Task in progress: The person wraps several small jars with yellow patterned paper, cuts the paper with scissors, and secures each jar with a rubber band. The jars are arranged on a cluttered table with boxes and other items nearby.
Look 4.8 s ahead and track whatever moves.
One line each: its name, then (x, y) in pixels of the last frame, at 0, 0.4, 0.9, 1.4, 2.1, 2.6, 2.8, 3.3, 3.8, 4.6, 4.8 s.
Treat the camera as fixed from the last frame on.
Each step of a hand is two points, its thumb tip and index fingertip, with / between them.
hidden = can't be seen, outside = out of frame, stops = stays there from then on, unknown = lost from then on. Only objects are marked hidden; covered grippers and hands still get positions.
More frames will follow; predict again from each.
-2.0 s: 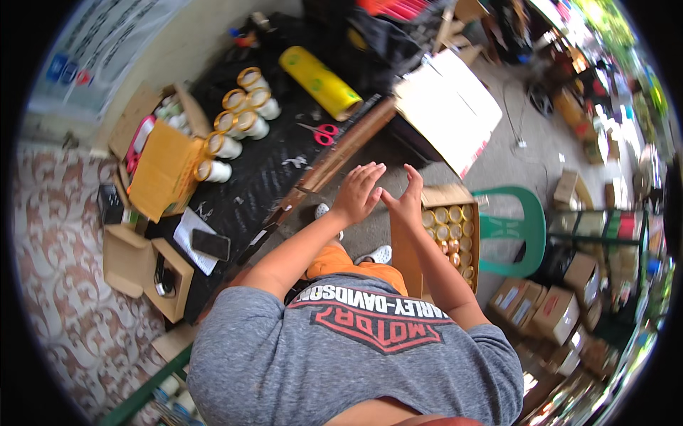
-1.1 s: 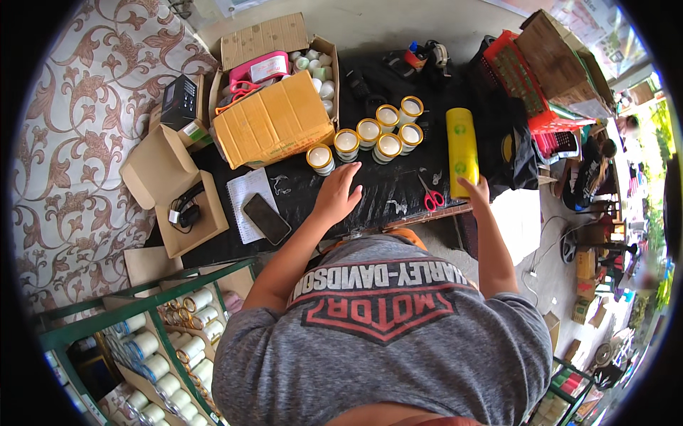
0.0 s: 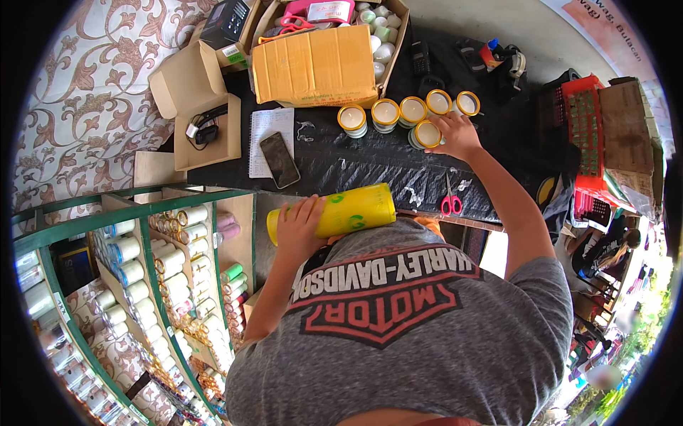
yellow roll of cling film: (333, 213) (380, 205) (381, 198) stops
white candle jar with gold rim: (426, 134) (397, 153) (383, 150) (383, 150) (383, 150) (384, 150) (388, 152) (388, 153) (400, 163) stops
white candle jar with gold rim: (452, 130) (445, 138) (435, 149) (425, 160) (424, 161) (429, 158) (432, 162) (421, 162) (427, 168) stops
white candle jar with gold rim: (352, 120) (352, 120) (352, 120) (352, 120) (352, 120) (353, 123) (352, 144) (346, 150) (350, 151) stops
left hand: (327, 234)/(323, 200) (371, 216)/(382, 187) (378, 216)/(384, 180) (340, 196)/(343, 185) (344, 183)/(344, 175) (364, 133)/(347, 105) (358, 157)/(353, 127) (391, 169)/(389, 136) (398, 178)/(403, 145) (362, 205)/(363, 176) (361, 209)/(362, 180)
right hand: (430, 151)/(431, 118) (401, 169)/(403, 138) (397, 175)/(400, 134) (421, 217)/(422, 204) (424, 178)/(432, 150) (380, 169)/(386, 131) (386, 171)/(389, 135) (417, 176)/(420, 145) (424, 181)/(427, 153) (416, 210)/(420, 193) (418, 210)/(420, 198)

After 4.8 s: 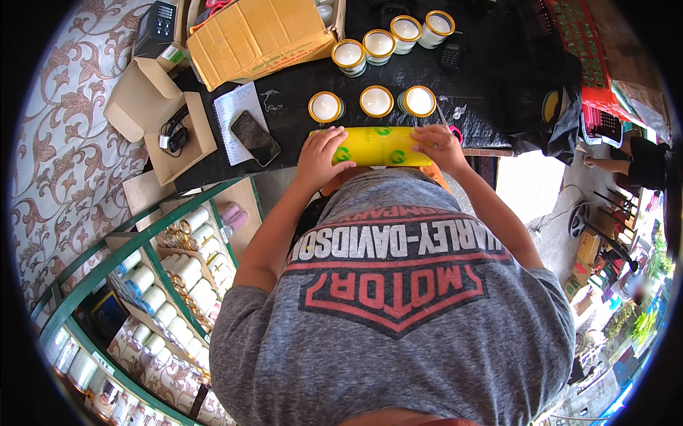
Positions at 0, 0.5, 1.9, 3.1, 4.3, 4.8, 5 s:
left hand: (352, 163)/(345, 133) (331, 157)/(329, 137) (313, 156)/(315, 151) (328, 147)/(326, 141) (324, 130)/(321, 129) stops
right hand: (414, 150)/(413, 136) (381, 159)/(378, 145) (350, 152)/(353, 150) (335, 147)/(337, 142) (388, 142)/(392, 140) (398, 151)/(386, 151) (404, 161)/(398, 155)

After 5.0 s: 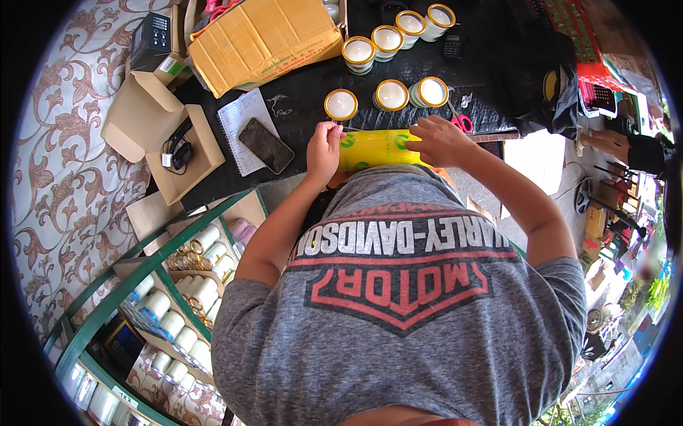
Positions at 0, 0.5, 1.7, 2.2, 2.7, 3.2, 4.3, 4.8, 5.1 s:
yellow roll of cling film: (388, 150) (390, 148) (391, 146) (390, 139) (389, 138) (398, 144) (398, 138) (393, 133) (392, 131)
left hand: (340, 127)/(335, 128) (340, 128)/(336, 129) (335, 133)/(332, 133) (334, 130)/(331, 131) (320, 135)/(319, 133) (313, 135)/(311, 133) (342, 149)/(338, 142) (305, 95)/(299, 95) (300, 79)/(296, 83)
right hand: (421, 154)/(414, 149) (427, 155)/(420, 149) (444, 143)/(441, 141) (426, 147)/(432, 137) (436, 128)/(448, 130) (454, 120)/(465, 123) (447, 117)/(446, 117) (445, 81)/(447, 80) (438, 70)/(442, 68)

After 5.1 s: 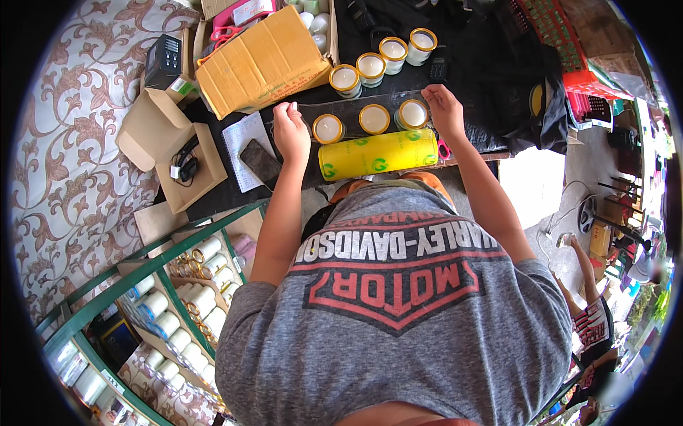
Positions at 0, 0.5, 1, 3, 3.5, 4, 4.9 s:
left hand: (293, 105)/(290, 108) (300, 117)/(298, 122) (303, 117)/(300, 121) (321, 161)/(318, 154) (319, 153)/(317, 145) (315, 146)/(312, 141) (299, 110)/(294, 109)
right hand: (423, 92)/(427, 90) (427, 104)/(431, 103) (425, 105)/(428, 105) (401, 130)/(400, 96) (418, 176)/(427, 164) (427, 162)/(431, 160) (429, 100)/(432, 100)

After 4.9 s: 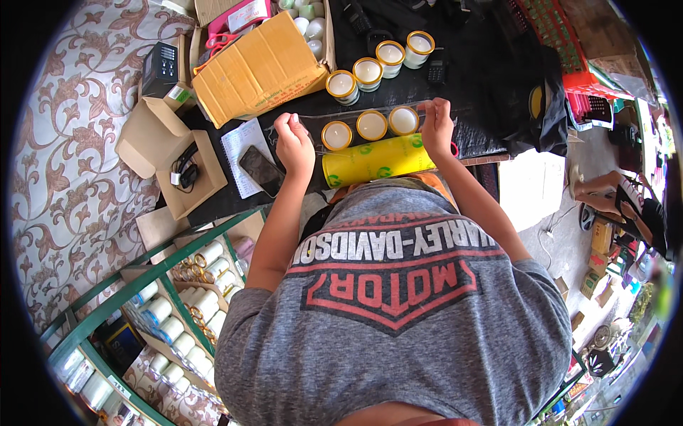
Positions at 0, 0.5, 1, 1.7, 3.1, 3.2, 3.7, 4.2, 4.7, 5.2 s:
pink-handled scissors: (454, 147) (454, 147) (454, 147) (447, 144) (452, 138) (446, 140) (433, 140) (421, 148) (410, 153) (399, 156)
left hand: (296, 117)/(292, 116) (321, 119)/(324, 127) (297, 118)/(294, 112) (410, 142)/(423, 116) (405, 136)/(416, 107) unknown
right hand: (428, 104)/(431, 104) (413, 106)/(416, 111) (421, 106)/(424, 111) (449, 155)/(455, 141) (456, 162)/(446, 134) (452, 160)/(440, 134) (439, 153)/(427, 138) (426, 160)/(415, 144) (414, 163)/(406, 147) (406, 168)/(400, 149)

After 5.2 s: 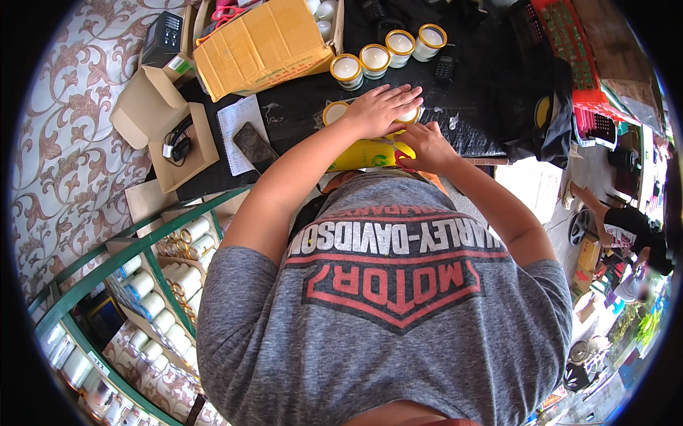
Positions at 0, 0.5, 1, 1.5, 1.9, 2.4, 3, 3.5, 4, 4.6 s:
pink-handled scissors: (398, 147) (391, 149) (385, 148) (377, 150) (370, 154) (367, 156) (361, 150) (345, 148) (353, 163) (372, 155)
left hand: (405, 127)/(420, 100) (398, 123)/(421, 97) (397, 118)/(420, 95) (400, 122)/(421, 98) (405, 126)/(422, 100) (404, 132)/(424, 101) (346, 133)/(358, 101) (346, 132)/(355, 98) (350, 133)/(348, 88) (347, 130)/(345, 95)
right hand: (402, 160)/(398, 141) (395, 159)/(394, 141) (389, 158)/(390, 137) (381, 162)/(382, 141) (374, 162)/(375, 143) (370, 164)/(374, 146) (367, 164)/(373, 139) (347, 160)/(350, 137) (353, 177)/(368, 161) (360, 145)/(371, 156)

